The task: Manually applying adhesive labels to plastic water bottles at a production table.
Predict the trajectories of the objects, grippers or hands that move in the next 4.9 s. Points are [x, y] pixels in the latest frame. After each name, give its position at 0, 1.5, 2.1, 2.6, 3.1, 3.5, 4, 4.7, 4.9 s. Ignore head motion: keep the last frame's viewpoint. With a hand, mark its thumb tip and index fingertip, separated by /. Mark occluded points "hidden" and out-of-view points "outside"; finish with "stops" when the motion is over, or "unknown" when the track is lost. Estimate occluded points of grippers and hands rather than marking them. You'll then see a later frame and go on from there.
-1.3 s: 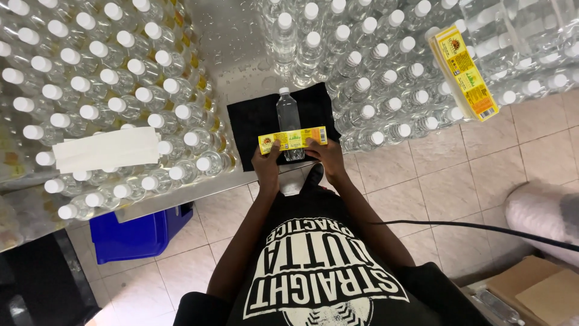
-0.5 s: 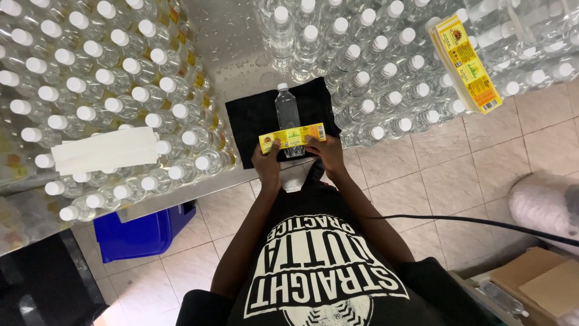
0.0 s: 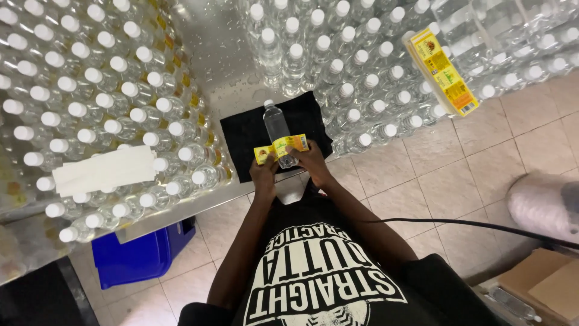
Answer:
clear water bottle with white cap: [279, 133] [316, 145] [360, 137] [354, 115] [290, 140] [267, 121] outside outside outside
yellow adhesive label: [281, 148] [349, 159] [337, 145] [307, 117] [275, 158] [255, 144] outside outside outside
left hand: [275, 150]/[270, 153] [327, 129]/[294, 120] [380, 160]/[338, 110] [323, 148]/[304, 121] [301, 159]/[280, 133] [289, 143]/[266, 124] [283, 141]/[265, 122] [279, 138]/[271, 126] [279, 139]/[271, 127]
right hand: [286, 146]/[297, 141] [334, 161]/[327, 129] [336, 161]/[354, 121] [328, 139]/[349, 109] [281, 165]/[284, 113] [255, 137]/[256, 88] outside outside outside

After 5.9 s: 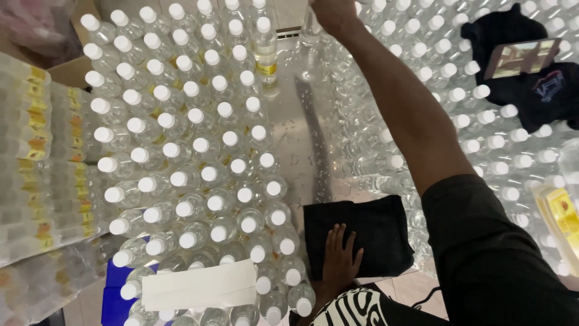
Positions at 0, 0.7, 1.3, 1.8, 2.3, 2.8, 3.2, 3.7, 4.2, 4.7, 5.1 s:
clear water bottle with white cap: [314, 23] [376, 232] [374, 251] [374, 251] [381, 246] stops
left hand: [362, 248]/[353, 232] [395, 258]/[354, 233] [389, 247]/[364, 232] [383, 244]/[354, 235] [495, 325]/[493, 315] outside outside outside outside/[467, 305] outside outside
right hand: [289, 34]/[281, 17] [367, 213]/[361, 196] [551, 265]/[549, 246] outside outside outside outside outside [552, 309]/[568, 301] outside outside

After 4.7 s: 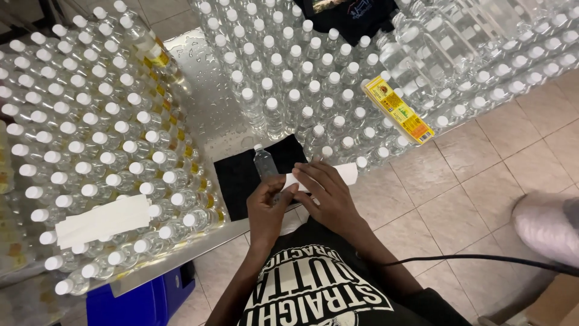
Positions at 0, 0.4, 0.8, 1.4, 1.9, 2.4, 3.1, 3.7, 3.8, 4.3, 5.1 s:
yellow adhesive label: [321, 177] [301, 188] [301, 193] [285, 189] [283, 186] [265, 184] [288, 175] [271, 199] [269, 202] [280, 174] [279, 181]
white label backing strip: hidden hidden hidden hidden hidden [252, 175] [287, 177] [266, 195] [254, 191] [105, 218] [107, 220]
left hand: [296, 187]/[289, 179] [293, 186]/[290, 178] [294, 186]/[296, 178] [288, 182]/[286, 170] [284, 179]/[279, 165] [245, 173]/[233, 162] [270, 191]/[272, 179] [253, 186]/[268, 176] [230, 186]/[248, 176] [61, 235]/[79, 231] [275, 192]/[272, 181]
right hand: [289, 192]/[291, 171] [292, 193]/[293, 174] [300, 181]/[295, 175] [292, 178]/[292, 173] [292, 179]/[293, 178] [300, 204]/[300, 203] [307, 172]/[304, 171] [274, 194]/[270, 188] [277, 191]/[273, 186] [304, 171]/[299, 166] [293, 183]/[285, 175]

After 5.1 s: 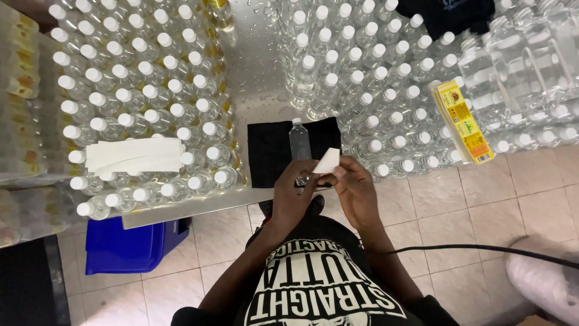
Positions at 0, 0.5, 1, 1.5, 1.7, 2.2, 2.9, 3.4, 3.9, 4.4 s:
clear water bottle with white cap: [300, 148] [300, 148] [300, 148] [300, 148] [300, 148] [300, 148] [302, 149] [302, 146] [281, 164] [292, 159]
yellow adhesive label: [327, 163] [300, 157] [304, 165] [304, 166] [303, 166] [303, 167] [300, 165] [299, 165] [303, 176] [314, 165]
left hand: [317, 173]/[317, 161] [292, 161]/[288, 159] [298, 167]/[291, 171] [300, 166]/[293, 171] [299, 166]/[294, 171] [299, 166]/[293, 173] [296, 167]/[291, 170] [292, 167]/[288, 169] [262, 145]/[245, 123] [286, 140]/[253, 127]
right hand: [338, 168]/[331, 158] [317, 177]/[312, 174] [316, 166]/[318, 167] [316, 165]/[317, 167] [316, 166]/[317, 168] [315, 167]/[316, 168] [309, 171]/[313, 166] [304, 171]/[310, 160] [303, 195]/[304, 166] [303, 198]/[314, 161]

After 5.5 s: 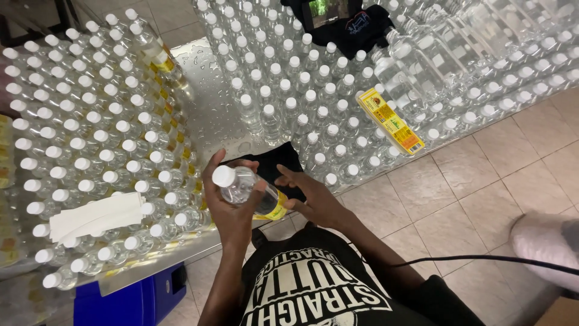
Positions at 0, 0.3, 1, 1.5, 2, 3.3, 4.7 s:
clear water bottle with white cap: [249, 191] [292, 185] [320, 187] [269, 184] [180, 79] [161, 66] [161, 66]
yellow adhesive label: [274, 208] [251, 201] [298, 206] [265, 210] [187, 99] [171, 77] [171, 77]
left hand: [265, 182]/[221, 152] [322, 195]/[271, 141] [318, 202]/[295, 178] [289, 213]/[269, 187] [266, 206]/[252, 185] [271, 216]/[257, 191] [258, 196]/[239, 181]
right hand: [281, 207]/[277, 168] [290, 207]/[294, 168] [303, 210]/[316, 172] [259, 212]/[260, 168] [176, 93]/[189, 58] [205, 96]/[204, 85] [247, 163]/[250, 160]

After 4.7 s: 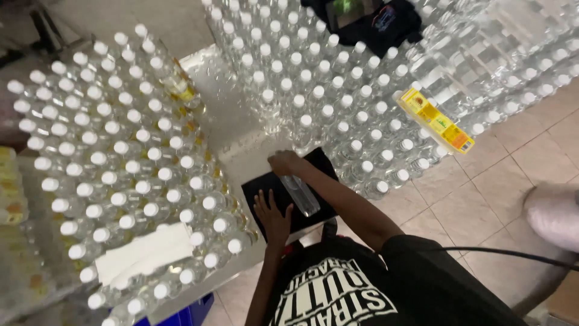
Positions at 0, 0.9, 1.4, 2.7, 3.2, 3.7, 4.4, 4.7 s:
yellow adhesive label: [437, 120] [437, 120] [430, 117] [346, 187] [353, 194] [343, 178] [350, 202] [346, 201]
left hand: [293, 205]/[272, 192] [298, 193]/[293, 179] [355, 194]/[355, 183] [349, 193]/[343, 186] [347, 196]/[346, 188] [321, 194]/[322, 190] [344, 199]/[341, 204] [347, 199]/[344, 203]
right hand: [273, 171]/[274, 167] [366, 192]/[357, 185] [470, 152]/[459, 139] [368, 195]/[374, 174] [353, 203]/[351, 184] [379, 182]/[377, 181] [365, 192]/[360, 184] [363, 194]/[353, 189]

